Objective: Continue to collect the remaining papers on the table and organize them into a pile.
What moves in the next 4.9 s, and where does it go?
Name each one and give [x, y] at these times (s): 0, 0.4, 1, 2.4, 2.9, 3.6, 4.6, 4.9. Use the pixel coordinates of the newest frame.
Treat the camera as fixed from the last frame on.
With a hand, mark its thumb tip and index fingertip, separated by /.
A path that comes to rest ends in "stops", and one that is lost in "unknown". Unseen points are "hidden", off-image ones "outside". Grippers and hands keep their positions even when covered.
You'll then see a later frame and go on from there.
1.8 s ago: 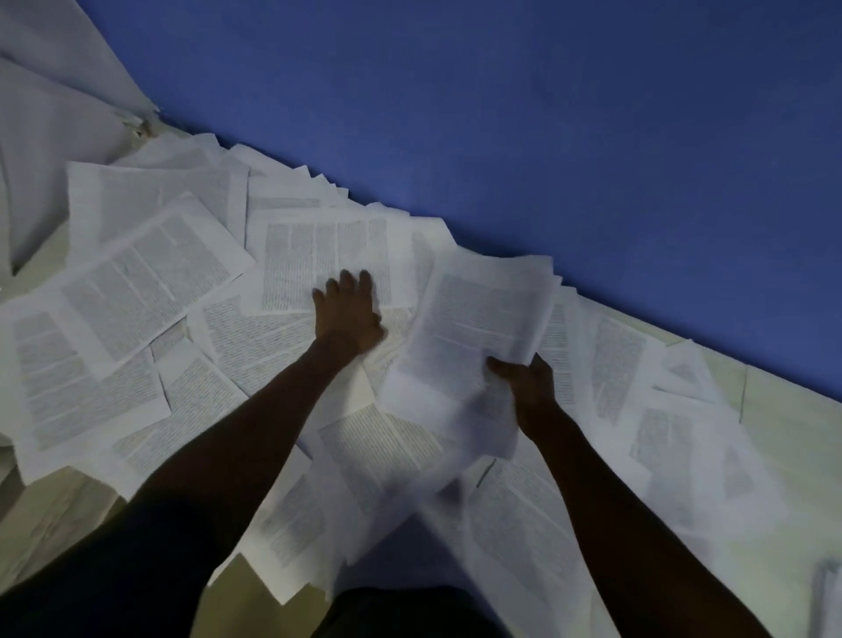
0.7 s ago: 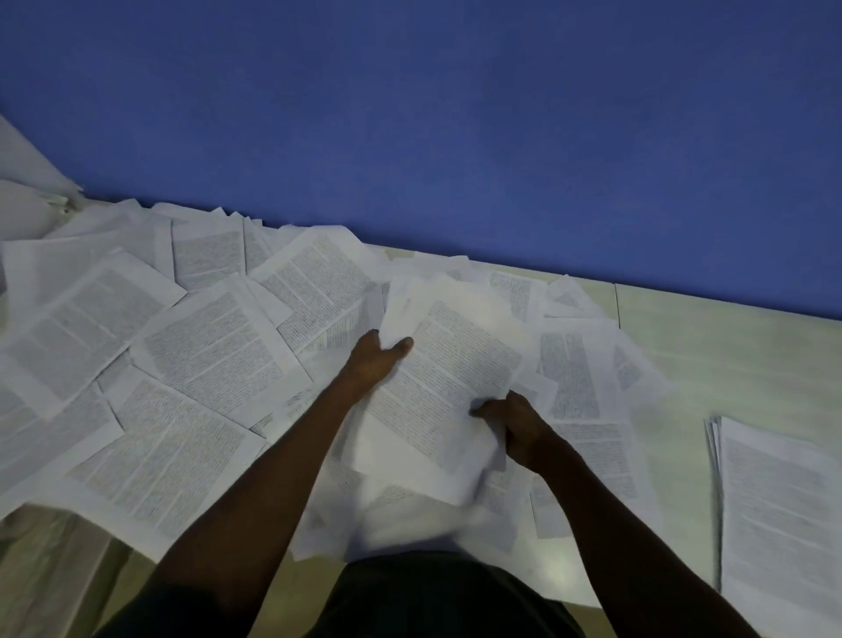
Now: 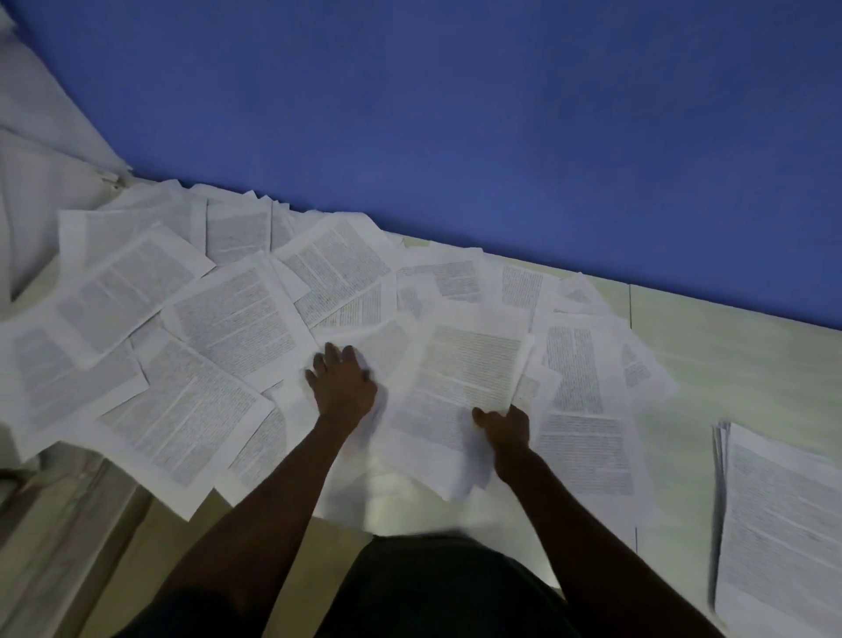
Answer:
bundle of printed sheets: [454, 392] [453, 404] [497, 403] [460, 414] [507, 398] [706, 497] [780, 541] [780, 541]
left hand: [368, 375]/[350, 359] [366, 404]/[345, 350] [359, 308]/[362, 297] [443, 422]/[452, 408] [500, 418]/[486, 406] [681, 473]/[670, 462] [622, 477]/[605, 458] [508, 423]/[502, 406]
right hand: [471, 414]/[478, 406] [479, 423]/[497, 408] [520, 432]/[532, 427] [480, 450]/[486, 427] [543, 464]/[557, 439] [806, 581]/[790, 561] [663, 486]/[672, 485] [586, 414]/[604, 399]

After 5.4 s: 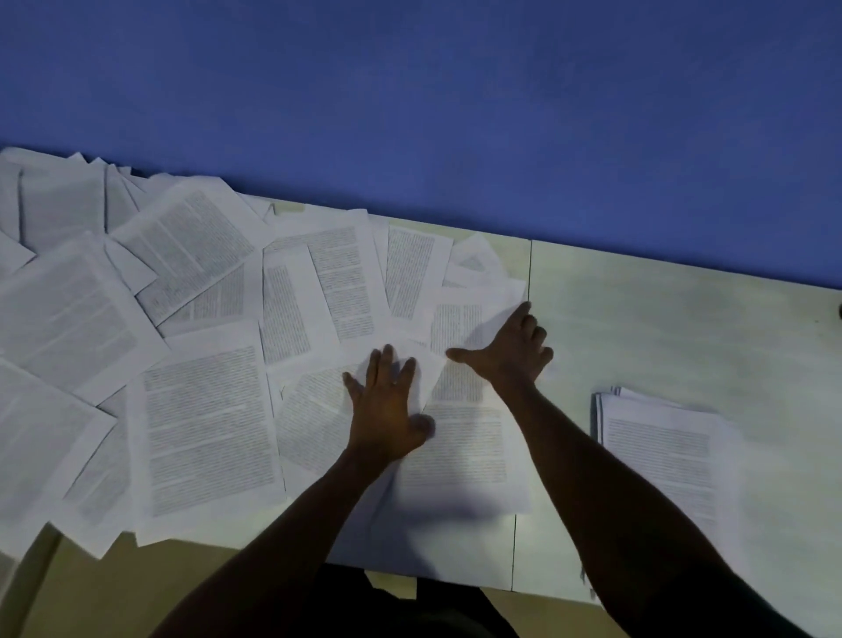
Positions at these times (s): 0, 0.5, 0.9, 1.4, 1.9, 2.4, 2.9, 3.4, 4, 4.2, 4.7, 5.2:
bundle of printed sheets: [454, 395] [421, 416] [482, 441] [469, 426] [430, 429] [440, 449] [452, 448] [435, 469] [435, 466] [430, 477] [441, 437] [453, 459]
left hand: [435, 414]/[409, 361] [420, 388]/[423, 350] [407, 353]/[372, 348] [403, 339]/[406, 324] [347, 409]/[344, 394] [378, 484]/[367, 429] [366, 400]/[359, 382] [375, 424]/[376, 443] [406, 470]/[361, 438] [400, 456]/[372, 445] [422, 422]/[400, 378] [426, 437]/[418, 391]
right hand: [447, 344]/[523, 307] [439, 403]/[452, 375] [537, 462]/[542, 439] [514, 490]/[538, 441] [503, 464]/[511, 467] [527, 460]/[524, 481] [533, 471]/[546, 467] [442, 466]/[507, 439] [430, 514]/[489, 504] [445, 504]/[468, 505] [436, 460]/[505, 455] [455, 463]/[504, 457]

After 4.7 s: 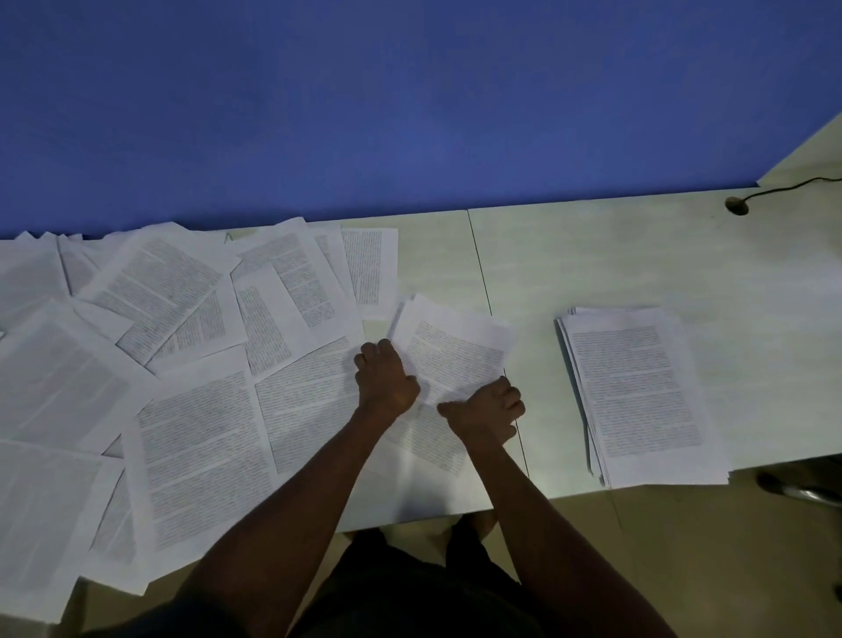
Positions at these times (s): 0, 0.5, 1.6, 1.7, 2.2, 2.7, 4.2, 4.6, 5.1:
bundle of printed sheets: [437, 388] [450, 400] [429, 365] [438, 366] [471, 398] [625, 389] [639, 382] stops
left hand: [416, 379]/[386, 347] [423, 391]/[405, 354] [419, 373]/[415, 362] [405, 370]/[405, 362] [421, 369]/[422, 358] [600, 396]/[599, 381] [255, 399]/[190, 395] [250, 418]/[237, 377] [262, 397]/[244, 361]
right hand: [438, 407]/[495, 387] [454, 403]/[495, 388] [459, 411]/[464, 391] [471, 419]/[477, 396] [522, 431]/[521, 410] [680, 436]/[691, 427] [285, 350]/[369, 322] [273, 336]/[335, 327] [269, 340]/[307, 319]

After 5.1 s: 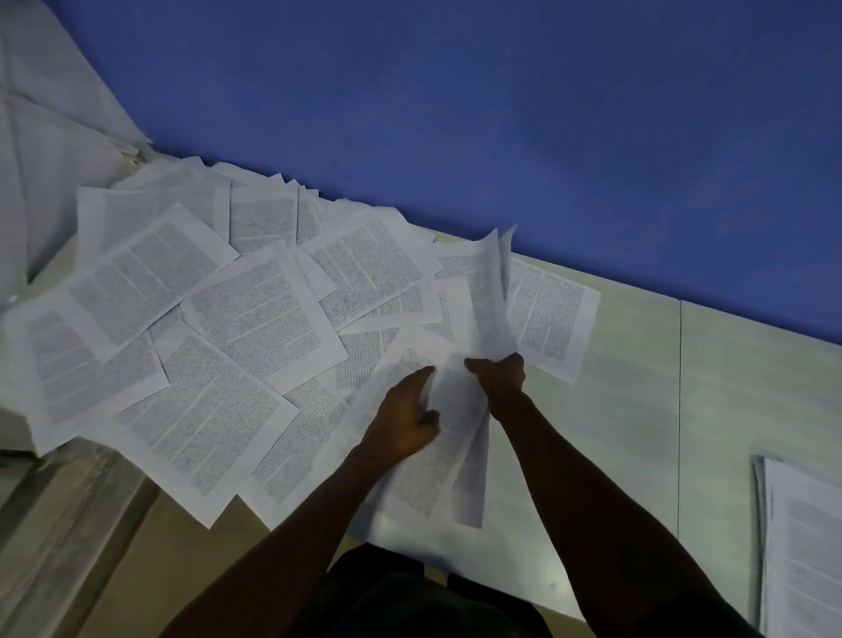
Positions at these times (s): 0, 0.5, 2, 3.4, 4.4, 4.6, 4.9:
bundle of printed sheets: [441, 401] [520, 392] [527, 476] [535, 431] [541, 404] [556, 397] [604, 386]
left hand: [439, 413]/[431, 370] [479, 341]/[442, 335] [462, 474]/[447, 428] [498, 493]/[518, 477] [533, 412]/[522, 385] [500, 394]/[474, 383] [518, 352]/[493, 352]
right hand: [461, 360]/[492, 351] [590, 390]/[609, 382] [548, 491]/[494, 451] [564, 426]/[584, 437] [562, 399]/[575, 379] [593, 406]/[596, 386] [634, 406]/[628, 384]

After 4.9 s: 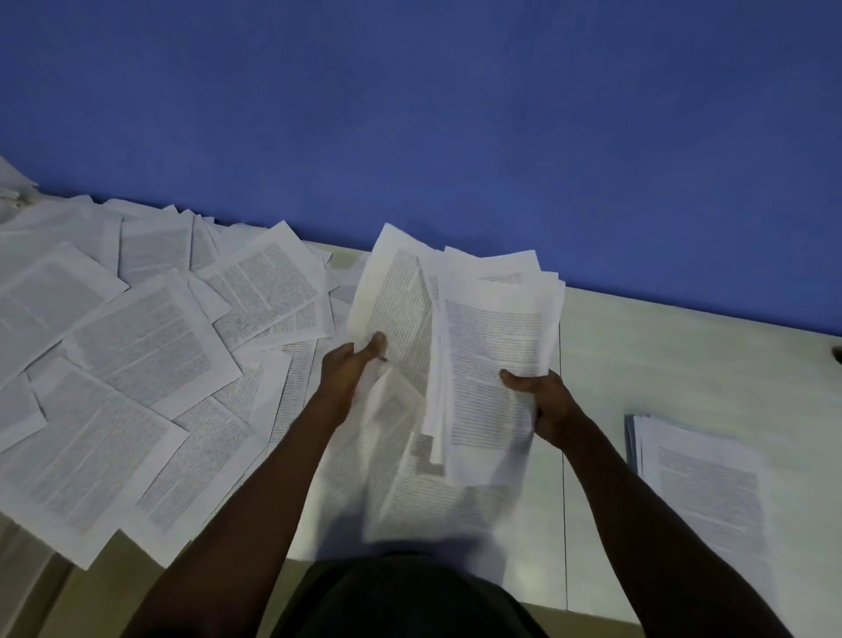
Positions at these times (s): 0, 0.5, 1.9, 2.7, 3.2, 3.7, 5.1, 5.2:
bundle of printed sheets: [489, 368] [493, 381] [480, 408] [486, 396] [483, 396] [467, 393] [530, 405] [526, 416]
left hand: [388, 342]/[375, 348] [340, 273]/[338, 278] [406, 382]/[396, 373] [399, 371]/[411, 359] [393, 401]/[392, 394] [447, 403]/[412, 386] [375, 403]/[366, 404] [341, 357]/[348, 355]
right hand: [501, 380]/[499, 362] [516, 395]/[526, 383] [532, 398]/[539, 391] [529, 381]/[546, 392] [537, 380]/[555, 386] [473, 399]/[523, 386] [555, 422]/[561, 427] [556, 427]/[566, 438]

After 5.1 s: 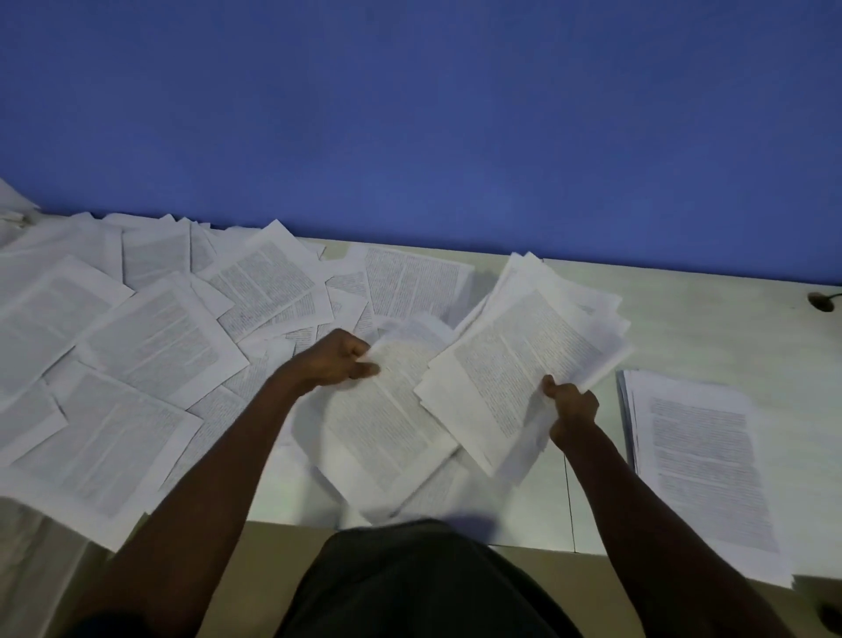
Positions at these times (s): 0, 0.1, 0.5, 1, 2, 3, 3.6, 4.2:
bundle of printed sheets: [524, 366] [521, 377] [476, 394] [409, 406] [365, 392] [410, 407] [575, 484] [778, 485]
left hand: [376, 371]/[368, 374] [341, 330]/[347, 329] [378, 378]/[374, 363] [397, 398]/[394, 373] [357, 379]/[349, 369] [373, 373]/[380, 371] [526, 440]/[527, 420] [676, 454]/[668, 447]
right hand: [548, 378]/[555, 384] [549, 383]/[560, 394] [491, 399]/[501, 394] [484, 395]/[470, 390] [457, 405]/[445, 406] [462, 440]/[464, 422] [586, 434]/[568, 423] [765, 483]/[764, 476]

